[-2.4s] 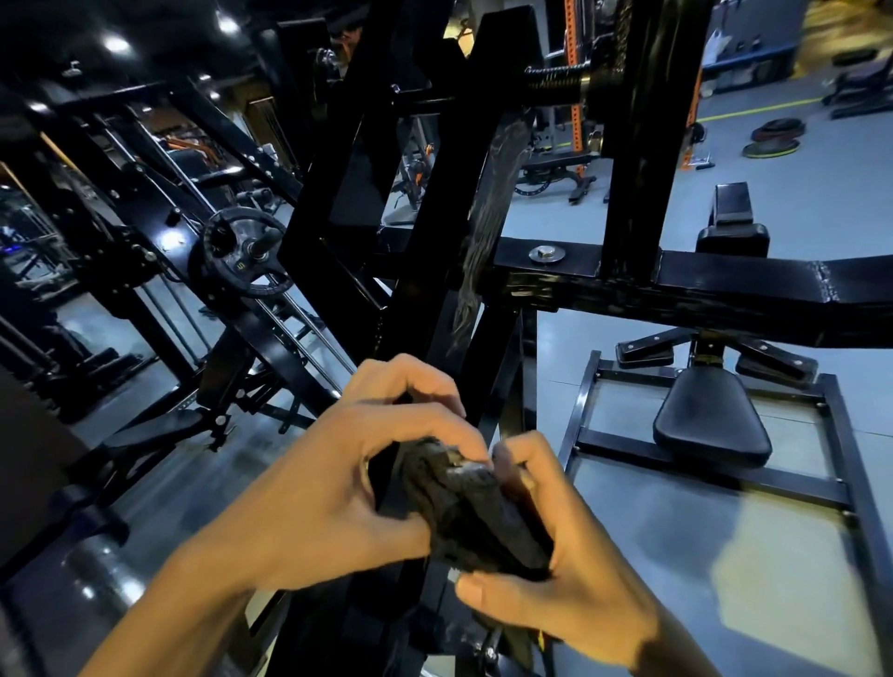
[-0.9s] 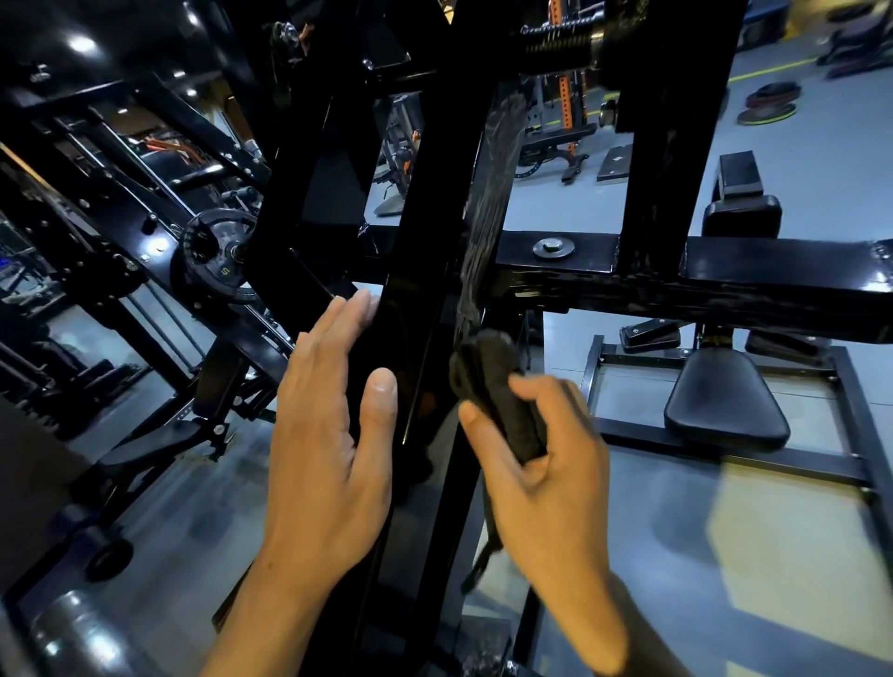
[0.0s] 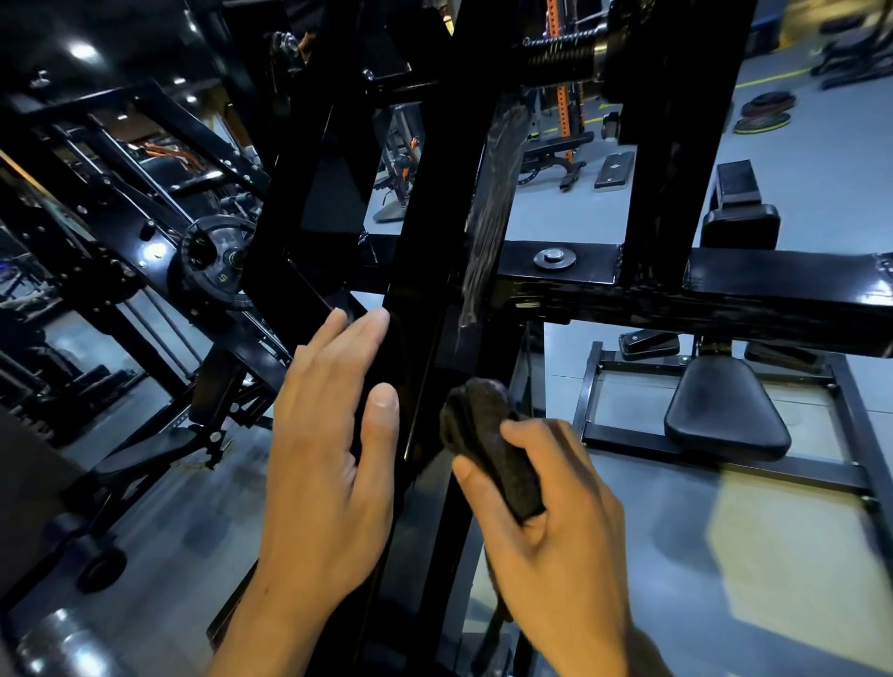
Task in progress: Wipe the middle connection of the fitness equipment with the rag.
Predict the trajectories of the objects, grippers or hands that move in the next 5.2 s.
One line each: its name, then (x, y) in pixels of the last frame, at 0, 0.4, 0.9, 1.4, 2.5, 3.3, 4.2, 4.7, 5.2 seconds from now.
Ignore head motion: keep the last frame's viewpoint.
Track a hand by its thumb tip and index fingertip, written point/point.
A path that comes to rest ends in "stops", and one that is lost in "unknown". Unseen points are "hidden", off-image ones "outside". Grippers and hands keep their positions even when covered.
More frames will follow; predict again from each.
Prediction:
dark gray rag: (488, 444) (496, 419) (504, 382) (509, 347) (522, 286) (503, 359) (502, 299) (493, 346) (492, 333)
right hand: (458, 456)/(488, 445) (468, 442)/(489, 423) (477, 407)/(501, 390) (482, 374)/(505, 352) (496, 299)/(526, 288) (468, 382)/(499, 364) (466, 323)/(499, 311) (455, 369)/(490, 346) (455, 363)/(484, 334)

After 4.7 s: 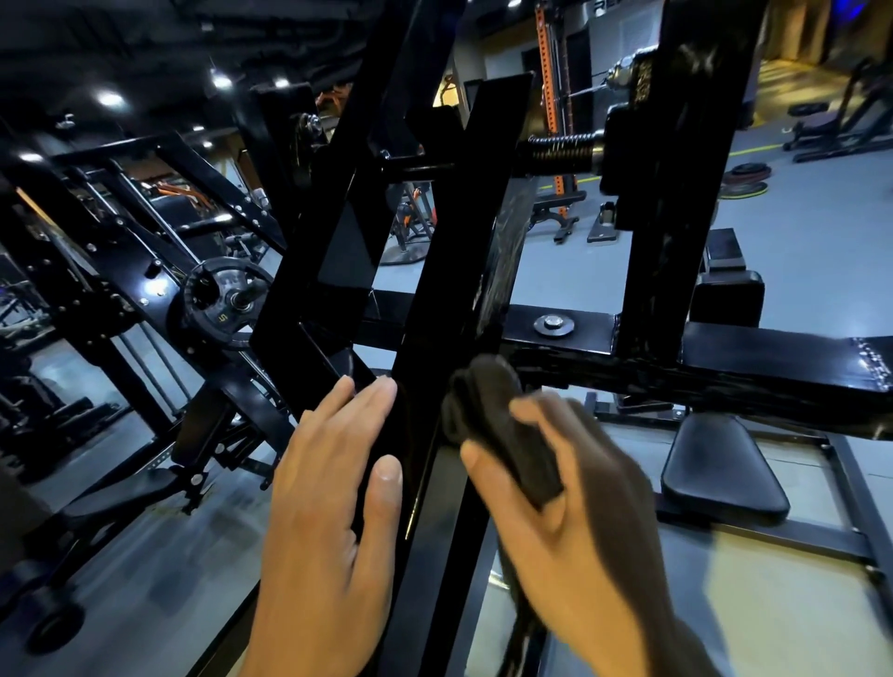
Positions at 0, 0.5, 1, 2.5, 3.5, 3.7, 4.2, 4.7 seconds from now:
dark gray rag: (498, 423) (497, 411) (519, 317) (512, 337) (569, 383) (550, 356) (544, 287) (534, 327)
left hand: (385, 457)/(393, 379) (387, 453)/(397, 376) (387, 453)/(396, 376) (377, 456)/(394, 383) (427, 265)/(431, 211) (431, 269)/(438, 216) (431, 275)/(434, 213) (431, 274)/(432, 211)
right hand: (460, 445)/(495, 423) (461, 441)/(489, 411) (486, 333)/(515, 325) (482, 352)/(508, 349) (540, 409)/(563, 374) (527, 372)/(541, 346) (521, 297)/(537, 292) (502, 344)/(529, 328)

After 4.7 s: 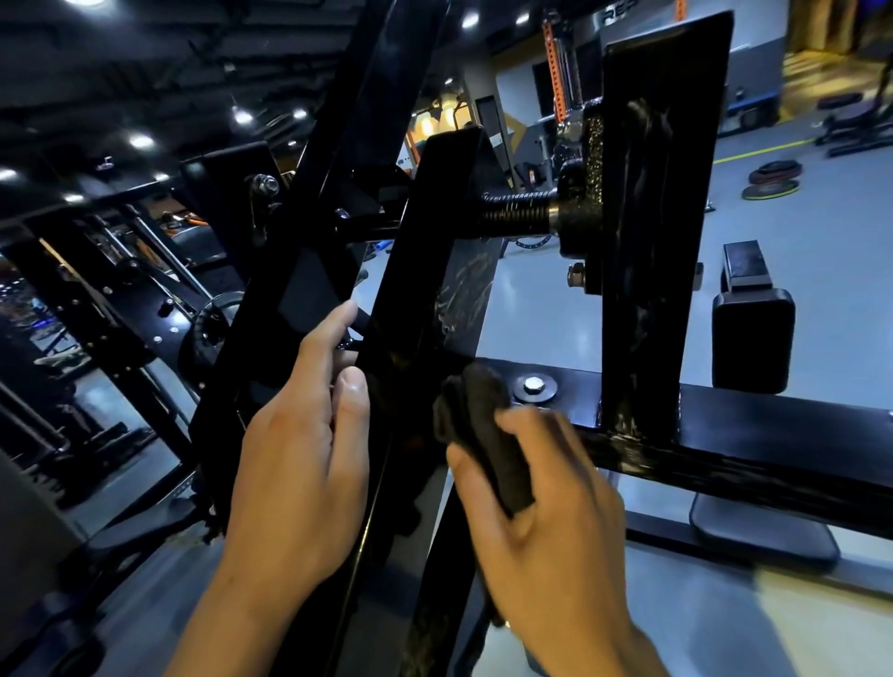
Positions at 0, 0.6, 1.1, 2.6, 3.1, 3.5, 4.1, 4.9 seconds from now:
dark gray rag: (483, 430) (496, 329) (502, 285) (481, 352) (459, 390) (458, 366) (445, 294) (515, 313)
left hand: (356, 375)/(359, 299) (355, 375)/(361, 300) (352, 372)/(356, 299) (352, 374)/(348, 301) (353, 375)/(351, 300) (356, 376)/(354, 300) (356, 372)/(346, 297) (348, 375)/(336, 294)
right hand: (444, 451)/(477, 431) (483, 343)/(507, 326) (486, 293)/(513, 271) (468, 370)/(495, 330) (445, 411)/(457, 367) (444, 382)/(457, 338) (438, 329)/(450, 267) (503, 331)/(519, 309)

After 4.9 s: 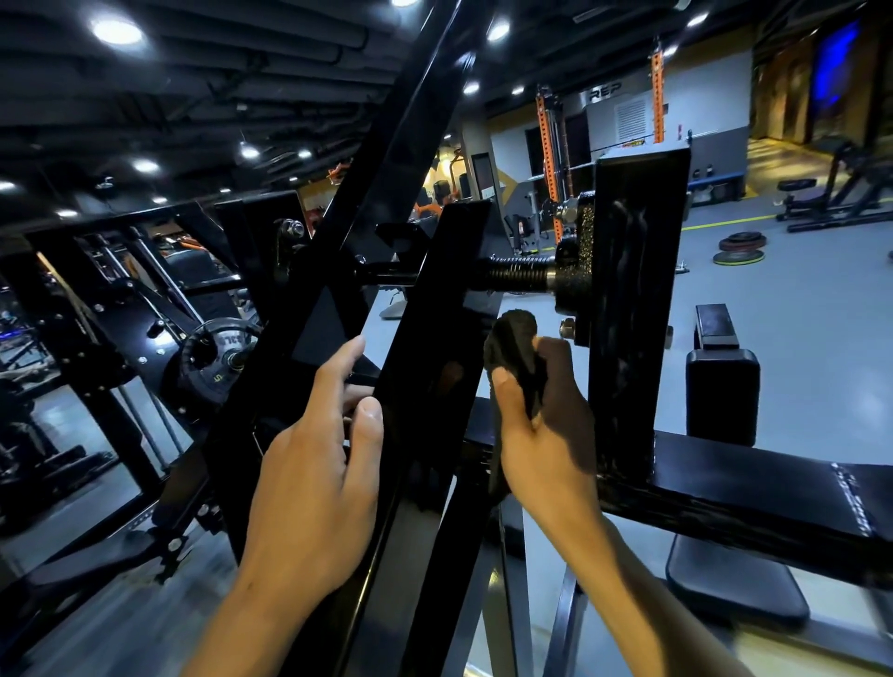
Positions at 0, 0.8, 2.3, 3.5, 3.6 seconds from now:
dark gray rag: (513, 357) (516, 344) (446, 294) (400, 219) (427, 282)
right hand: (503, 372)/(517, 354) (507, 367)/(525, 335) (456, 323)/(475, 271) (405, 243)/(421, 226) (432, 279)/(437, 276)

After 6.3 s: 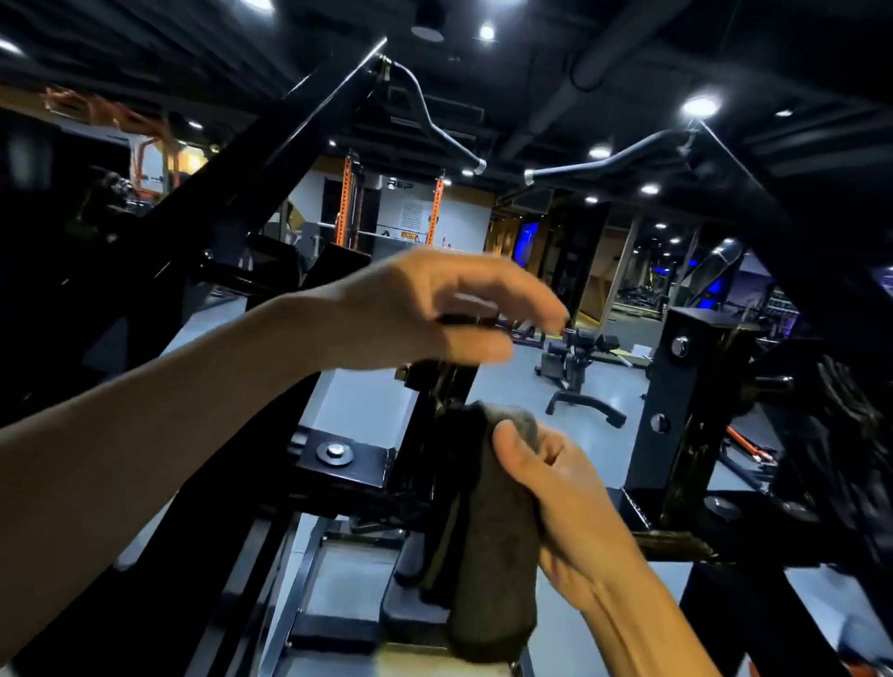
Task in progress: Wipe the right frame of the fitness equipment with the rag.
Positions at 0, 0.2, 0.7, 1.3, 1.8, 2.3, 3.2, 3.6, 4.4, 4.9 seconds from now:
dark gray rag: (486, 523) (528, 418) (501, 313) (509, 340) (510, 354) (511, 331) (519, 316) (506, 322) (483, 339) (497, 335)
left hand: (506, 347)/(546, 315) (446, 224)/(471, 201) (450, 271)/(447, 254) (443, 261)/(446, 243) stops
right hand: (493, 446)/(464, 424) (538, 352)/(553, 320) (475, 253)/(520, 222) (480, 298)/(526, 272) (481, 316)/(522, 287) (482, 296)/(523, 262) (493, 283)/(529, 248) (471, 292)/(511, 253) (440, 324)/(480, 280) (464, 309)/(506, 267)

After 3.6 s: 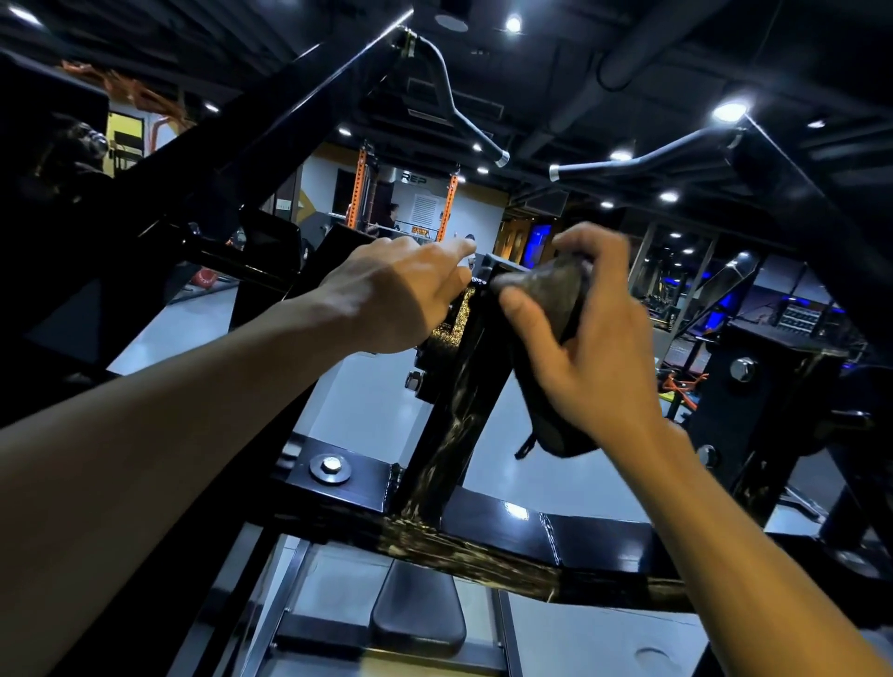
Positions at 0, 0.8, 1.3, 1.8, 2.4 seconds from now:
dark gray rag: (550, 332) (521, 351) (539, 347) (531, 375) (471, 463)
right hand: (510, 292)/(561, 247) (468, 329)/(521, 278) (499, 312)/(555, 264) (495, 349)/(548, 297) (440, 466)/(475, 409)

